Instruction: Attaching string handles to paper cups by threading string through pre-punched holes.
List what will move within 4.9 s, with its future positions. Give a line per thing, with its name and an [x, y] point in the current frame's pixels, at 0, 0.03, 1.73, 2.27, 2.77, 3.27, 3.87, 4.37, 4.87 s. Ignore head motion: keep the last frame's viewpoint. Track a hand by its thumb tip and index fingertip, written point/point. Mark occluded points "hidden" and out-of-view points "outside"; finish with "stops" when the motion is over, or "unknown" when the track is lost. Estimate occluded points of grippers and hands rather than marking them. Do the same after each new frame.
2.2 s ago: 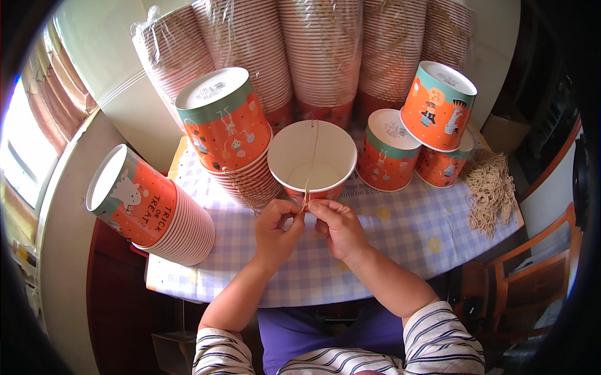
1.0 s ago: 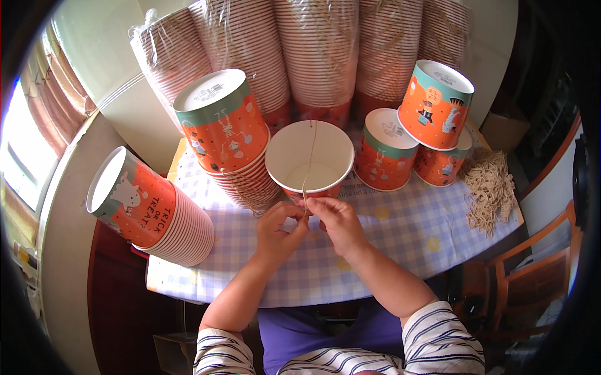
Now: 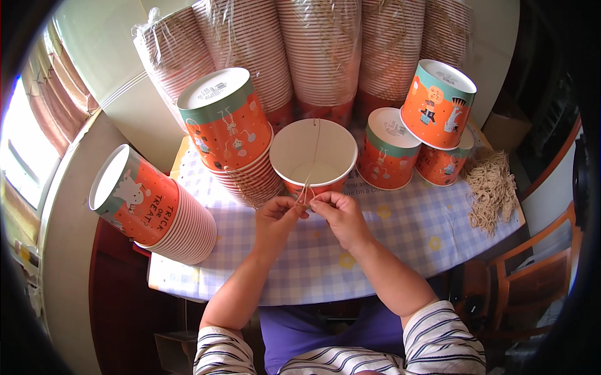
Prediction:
twine string handle: [307, 182] [307, 182] [302, 182] [302, 182] [301, 183] [301, 182] [299, 181] [308, 182] [325, 190]
left hand: [298, 207]/[298, 205] [298, 207]/[298, 204] [301, 206]/[300, 203] [296, 205]/[300, 204] [297, 204]/[299, 204] [299, 207]/[300, 207] [290, 206]/[286, 205] [304, 217]/[300, 215] [320, 240]/[322, 234]

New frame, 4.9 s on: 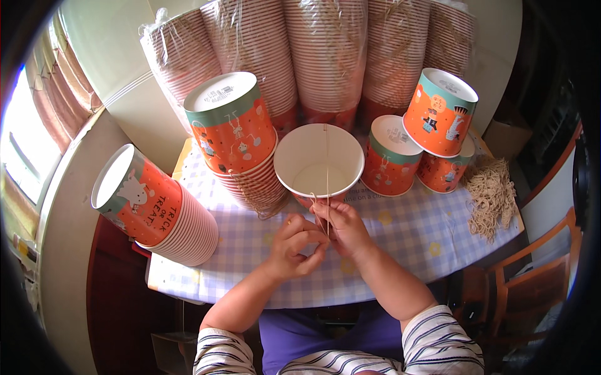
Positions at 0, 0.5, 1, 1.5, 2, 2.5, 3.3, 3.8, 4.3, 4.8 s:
orange and green paper cup: [319, 165] [323, 161] [319, 168] [312, 173] [319, 180] stops
twine string handle: [328, 195] [337, 194] [334, 194] [325, 183] [341, 203] [380, 191] [348, 207] [338, 212] [335, 213] [331, 216]
left hand: [322, 244]/[324, 239] [333, 252]/[332, 247] [299, 213]/[309, 189] [313, 211]/[322, 202] [317, 221]/[328, 210] [318, 219]/[329, 210] [323, 221]/[331, 207] [319, 218]/[326, 204] [320, 219]/[333, 201] [320, 218]/[332, 199]
right hand: [318, 202]/[312, 207] [318, 201]/[315, 206] [322, 208]/[318, 214] [343, 212]/[333, 189] [351, 207]/[355, 201] [383, 197]/[388, 193] [332, 226]/[329, 226] [330, 222]/[323, 224] [328, 225]/[323, 227] [327, 227]/[323, 229]

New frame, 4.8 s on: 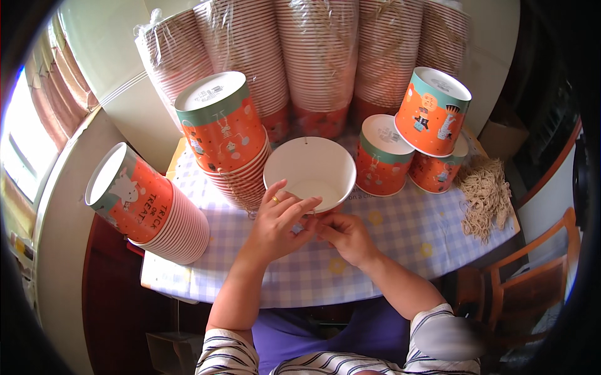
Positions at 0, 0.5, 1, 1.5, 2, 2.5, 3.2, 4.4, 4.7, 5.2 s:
orange and green paper cup: [310, 179] [310, 179] [310, 179] [309, 179] [309, 179] [309, 180] [309, 179] [308, 201] [304, 193] [319, 181]
twine string handle: [319, 216] [318, 216] [316, 215] [316, 215] [318, 216] [318, 216] [319, 216] [357, 196] [358, 191] [355, 191]
left hand: [309, 217]/[320, 198] [307, 215]/[318, 198] [306, 216]/[318, 199] [304, 219]/[317, 200] [311, 217]/[321, 202] [310, 214]/[319, 203] [309, 214]/[318, 203] [289, 205]/[284, 191] [322, 234]/[326, 224] [327, 221]/[337, 199]
right hand: [316, 226]/[312, 228] [317, 226]/[313, 228] [318, 226]/[315, 228] [319, 224]/[315, 225] [320, 224]/[316, 224] [320, 222]/[315, 224] [318, 224]/[315, 226] [368, 187]/[357, 197] [369, 184]/[359, 198] [358, 191]/[353, 196]

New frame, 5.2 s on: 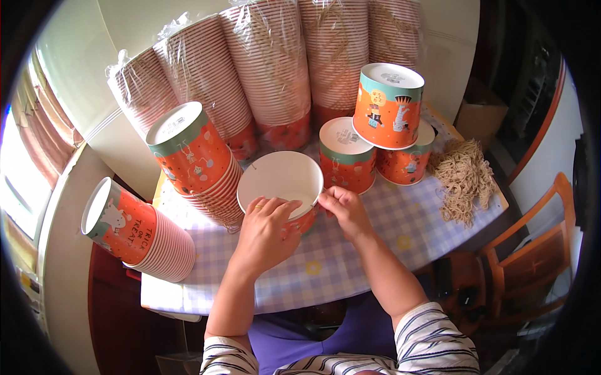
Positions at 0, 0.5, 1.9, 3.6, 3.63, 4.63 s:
orange and green paper cup: [281, 191] [278, 188] [278, 187] [292, 163] [290, 163] [193, 106]
twine string handle: [320, 195] [310, 210] [311, 210] [307, 181] [307, 181] [199, 163]
left hand: [293, 227]/[298, 205] [299, 220]/[301, 209] [302, 209]/[311, 195] [278, 204]/[272, 198] [279, 205]/[272, 199] [291, 204]/[282, 194]
right hand: [321, 195]/[318, 200] [306, 214]/[310, 216] [308, 216]/[311, 216] [309, 204]/[327, 176] [309, 203]/[327, 176] [245, 79]/[235, 73]

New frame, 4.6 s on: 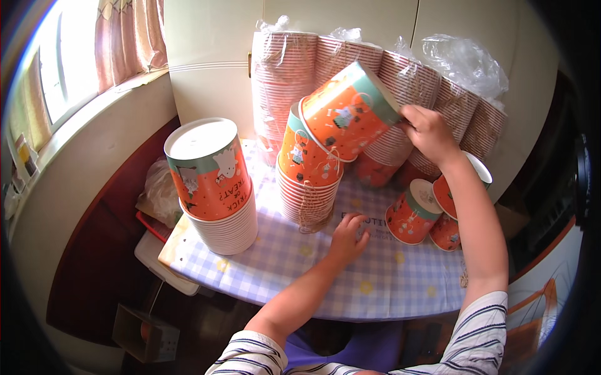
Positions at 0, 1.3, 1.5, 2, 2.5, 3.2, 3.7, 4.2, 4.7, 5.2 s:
orange and green paper cup: [348, 112] [316, 138] [316, 139] [317, 139] [317, 139] [317, 139] [315, 139] [314, 134] [314, 139] [314, 141]
twine string handle: [333, 161] [308, 177] [308, 177] [308, 177] [308, 177] [308, 177] [308, 177] [304, 178] [302, 182] [302, 182]
right hand: [406, 123]/[404, 114] [339, 126]/[343, 119] [340, 132]/[344, 123] [343, 175]/[354, 171] [325, 194]/[331, 194] [369, 164]/[371, 162] [325, 136]/[329, 117] [330, 120]/[332, 109] [328, 127]/[328, 118] [326, 132]/[325, 123]

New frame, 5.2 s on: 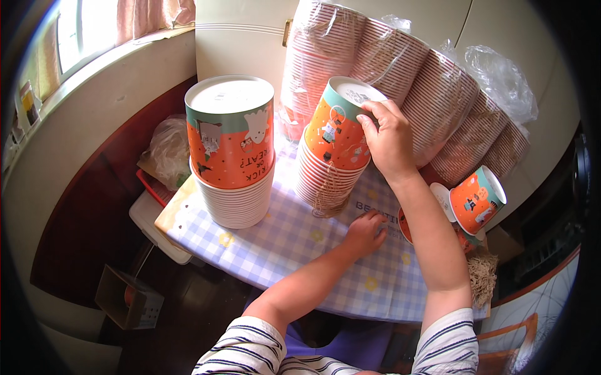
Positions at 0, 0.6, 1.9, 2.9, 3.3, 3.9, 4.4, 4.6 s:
left hand: [384, 230]/[385, 220] [384, 231]/[385, 220] [368, 243]/[370, 237] [293, 135]/[283, 123] [299, 148]/[295, 136] [293, 174]/[285, 162] [292, 172]/[292, 161] [292, 172]/[292, 161]
right hand: [363, 116]/[365, 106] [366, 115]/[369, 106] [376, 238]/[382, 230] [368, 157]/[371, 146] [357, 157]/[359, 143] [351, 174]/[343, 175] [351, 176]/[345, 171] [351, 175]/[345, 170]

